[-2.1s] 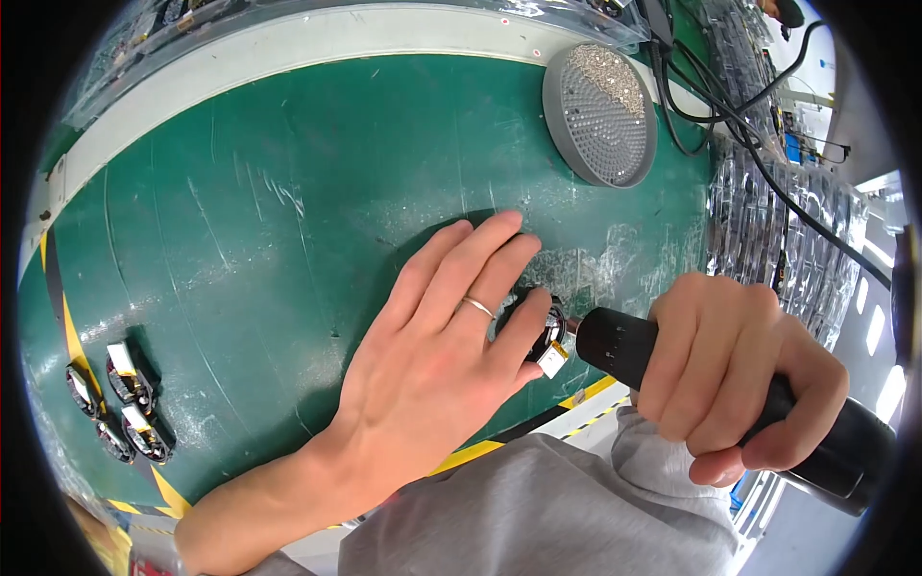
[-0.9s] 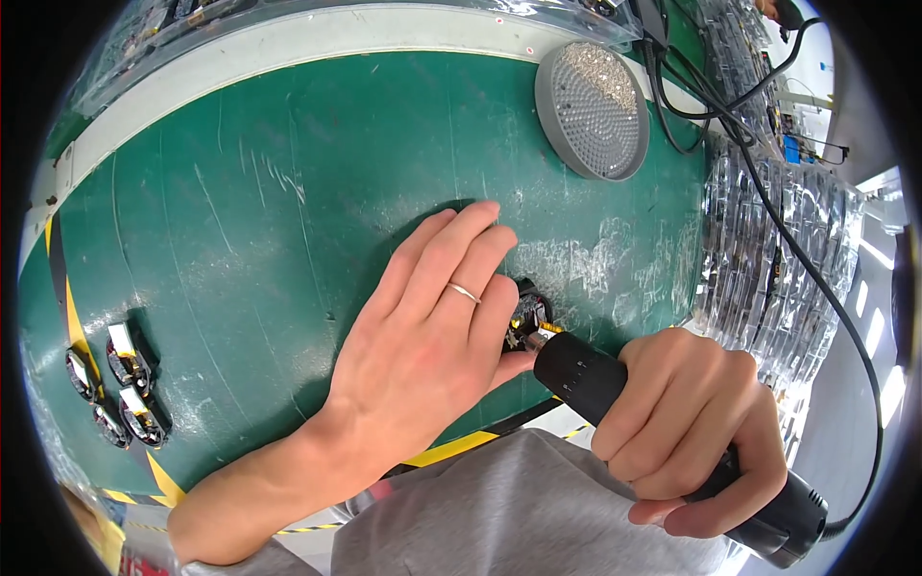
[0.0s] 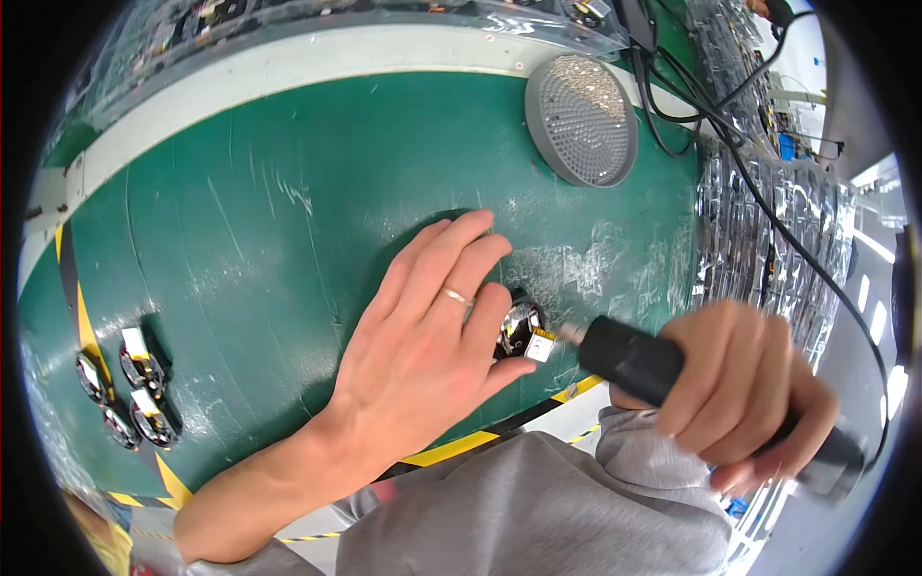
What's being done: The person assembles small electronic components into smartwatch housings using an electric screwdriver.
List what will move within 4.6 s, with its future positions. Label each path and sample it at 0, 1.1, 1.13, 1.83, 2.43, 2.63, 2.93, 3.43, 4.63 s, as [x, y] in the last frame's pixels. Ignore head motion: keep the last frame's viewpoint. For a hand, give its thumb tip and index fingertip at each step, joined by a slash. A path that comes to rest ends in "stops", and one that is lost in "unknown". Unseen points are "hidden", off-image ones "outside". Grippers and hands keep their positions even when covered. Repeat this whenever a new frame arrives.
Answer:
black electric screwdriver: [716, 399] [725, 322] [723, 321] [713, 340] [678, 428] [675, 428] [671, 425] [650, 441] [720, 262]
left hand: [495, 359]/[492, 314] [456, 271]/[452, 262] [456, 271]/[451, 262] [477, 302]/[480, 261] [490, 373]/[523, 309] [492, 373]/[521, 308] [493, 370]/[521, 308] [501, 360]/[523, 305] unknown
right hand: [701, 489]/[751, 467] [760, 361]/[803, 302] [759, 361]/[802, 302] [745, 397]/[792, 348] [639, 509]/[695, 498] [637, 513]/[692, 500] [637, 512]/[695, 496] [597, 520]/[670, 498] [645, 258]/[667, 230]

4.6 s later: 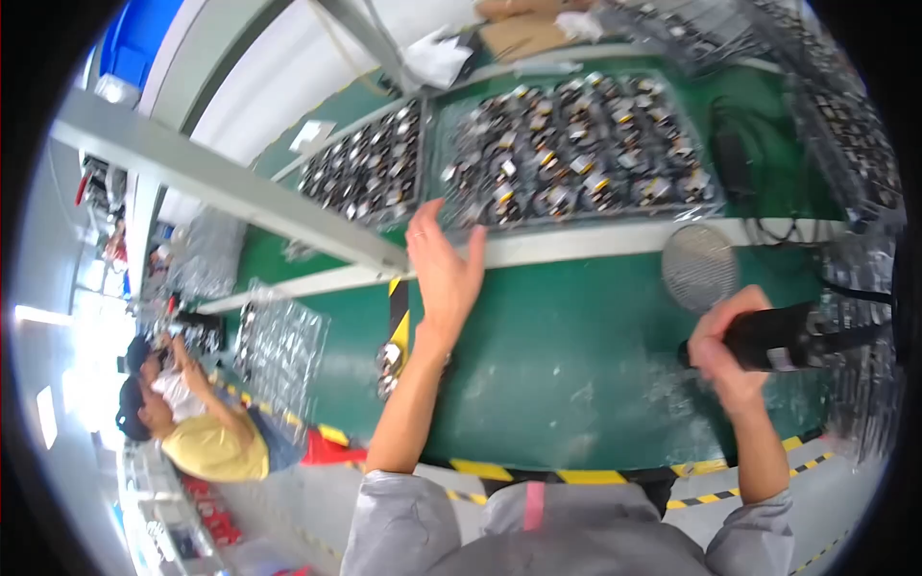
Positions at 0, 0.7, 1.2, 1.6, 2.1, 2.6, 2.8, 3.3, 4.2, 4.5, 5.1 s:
black electric screwdriver: [764, 340] [750, 331] [624, 360] [588, 404] [551, 401] [538, 407] [539, 415] [697, 353] [748, 311] [751, 309] [787, 271]
round black smartwatch housing with battery: [425, 387] [425, 387] [425, 387] [493, 440] hidden hidden hidden [587, 395] [618, 382] stops
left hand: [465, 230]/[429, 206] [470, 510]/[475, 512] [503, 456]/[506, 456] [495, 434]/[495, 433] [540, 348]/[538, 341] [599, 349]/[613, 327] [561, 397]/[572, 371] [578, 425]/[585, 402] [598, 403]/[616, 371] stops
right hand: [699, 340]/[723, 325] [752, 313]/[757, 307] [613, 364]/[619, 340] [567, 362]/[588, 380] [540, 395]/[556, 399] [499, 409]/[510, 406] [506, 433]/[514, 422] [676, 391]/[670, 365] [766, 313]/[766, 273] [777, 311]/[775, 266] [777, 256]/[779, 217]

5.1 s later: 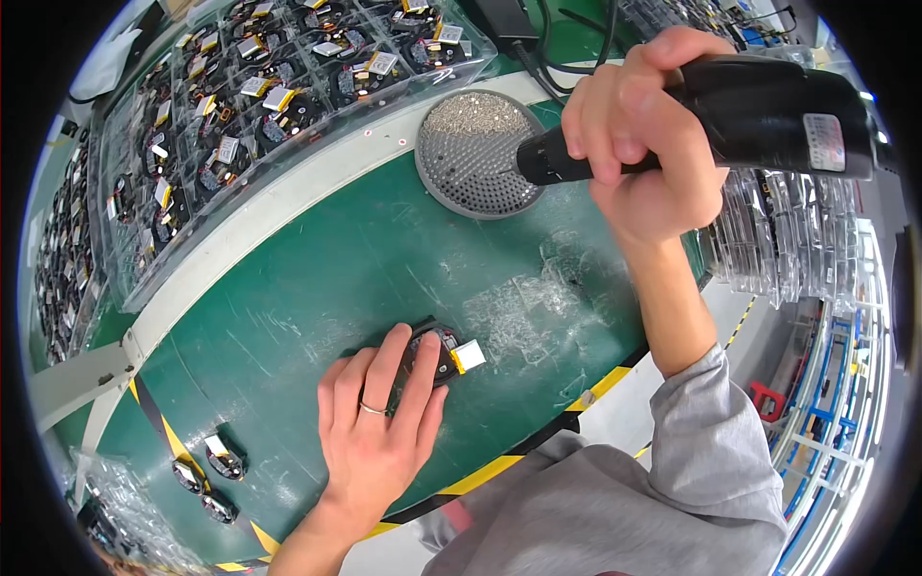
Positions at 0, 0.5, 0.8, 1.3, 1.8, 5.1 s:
black electric screwdriver: [691, 127] [690, 127] [658, 278] [595, 347] [577, 369] hidden
round black smartwatch housing with battery: [434, 354] [435, 354] [439, 345] [439, 345] [441, 347] [450, 320]
left hand: [426, 393]/[431, 346] [429, 394]/[421, 346] [434, 386]/[420, 361] [442, 389]/[433, 380] [444, 391]/[431, 345] [469, 345]/[443, 316]
right hand: [658, 103]/[659, 37] [664, 97]/[663, 47] [716, 262]/[742, 199] [616, 370]/[656, 283] [597, 413]/[654, 347] unknown

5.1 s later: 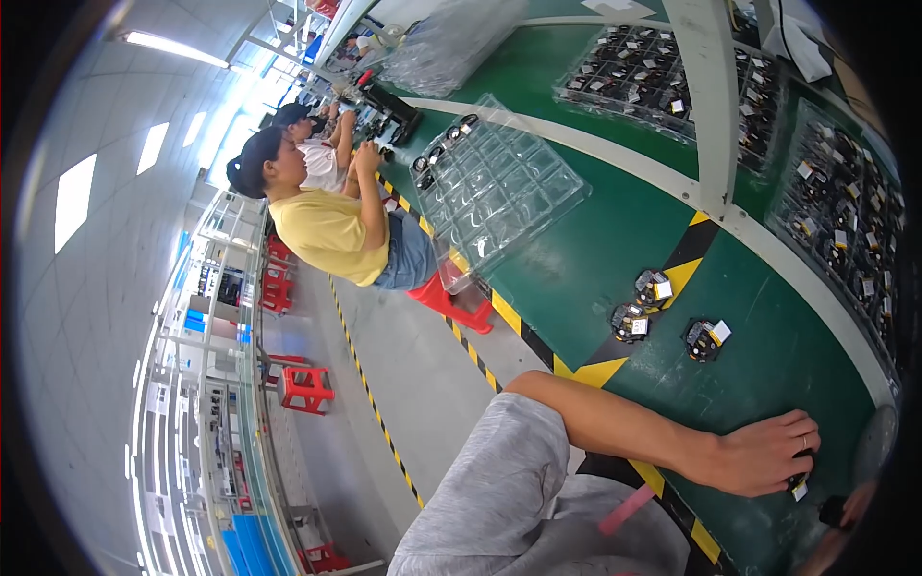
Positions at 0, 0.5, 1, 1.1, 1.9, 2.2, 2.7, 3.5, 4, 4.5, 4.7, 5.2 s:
round black smartwatch housing with battery: [797, 475] [780, 495] [780, 511] [778, 507] [797, 485] stops
left hand: [779, 494]/[799, 470] [765, 508]/[787, 488] [762, 516]/[784, 501] [756, 511]/[780, 497] [766, 489]/[805, 461] [778, 486]/[802, 470] [770, 496]/[784, 490] [767, 500]/[785, 495] [765, 502]/[784, 497] [765, 502]/[784, 490] [764, 507]/[803, 477] [758, 502]/[801, 476]

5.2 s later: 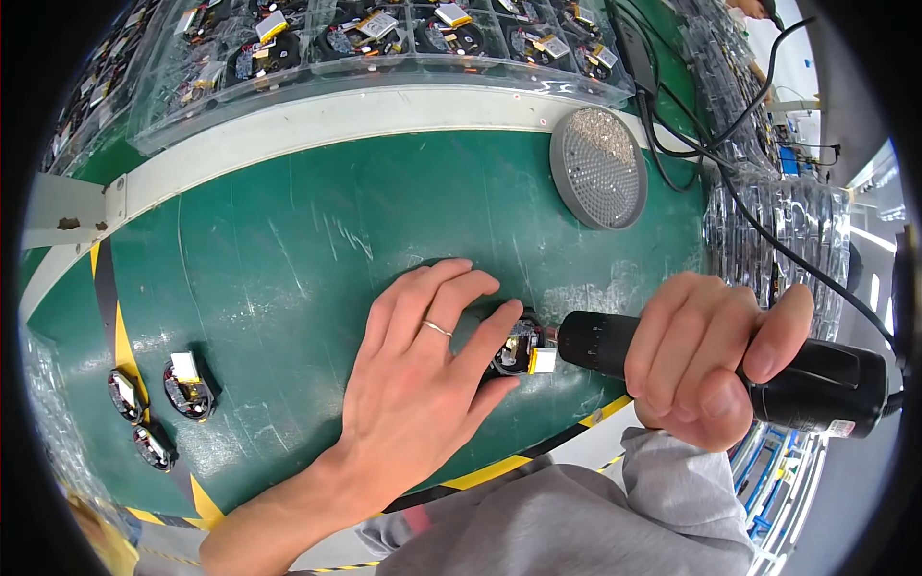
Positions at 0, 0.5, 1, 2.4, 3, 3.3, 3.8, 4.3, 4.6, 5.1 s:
black electric screwdriver: [720, 367] [703, 375] [699, 377] [778, 234] [776, 267] [730, 337] [728, 375] [698, 410] [687, 414] [631, 420]
left hand: [491, 387]/[510, 320] [491, 389]/[511, 321] [492, 389]/[510, 321] [496, 390]/[515, 321] [495, 373]/[509, 319] [495, 366]/[503, 349] [503, 378]/[506, 329] [496, 386]/[516, 326] stops
right hand: [712, 385]/[763, 343] [708, 402]/[761, 370] [704, 407]/[758, 374] [771, 210]/[790, 201] [784, 246]/[803, 233] [745, 340]/[778, 300] [729, 392]/[767, 345] [672, 438]/[740, 406] [663, 446]/[734, 416] [599, 486]/[693, 445]

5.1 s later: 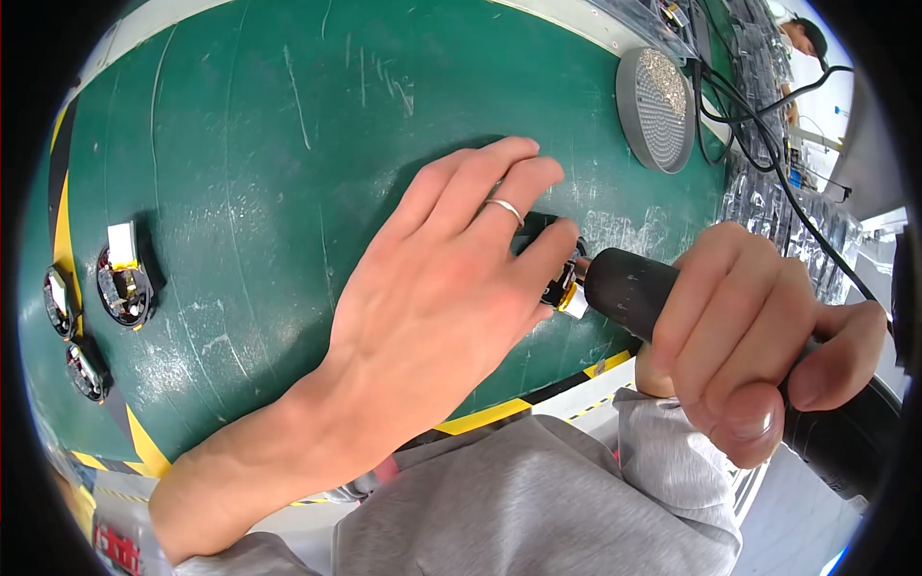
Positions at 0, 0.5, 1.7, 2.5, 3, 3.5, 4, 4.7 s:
black electric screwdriver: [742, 353] [731, 336] [730, 322] [669, 436] [633, 433] [620, 445] [611, 449] [608, 446]
left hand: [519, 309]/[557, 243] [514, 306]/[550, 243] [515, 307]/[547, 239] [487, 316]/[559, 236] [504, 315]/[542, 239] [480, 316]/[550, 237] stops
right hand: [703, 433]/[798, 386] [756, 406]/[826, 355] [766, 394]/[818, 353] [620, 487]/[670, 503] [591, 482]/[627, 498] [577, 493]/[608, 513] [578, 487]/[600, 510] [565, 493]/[598, 511]

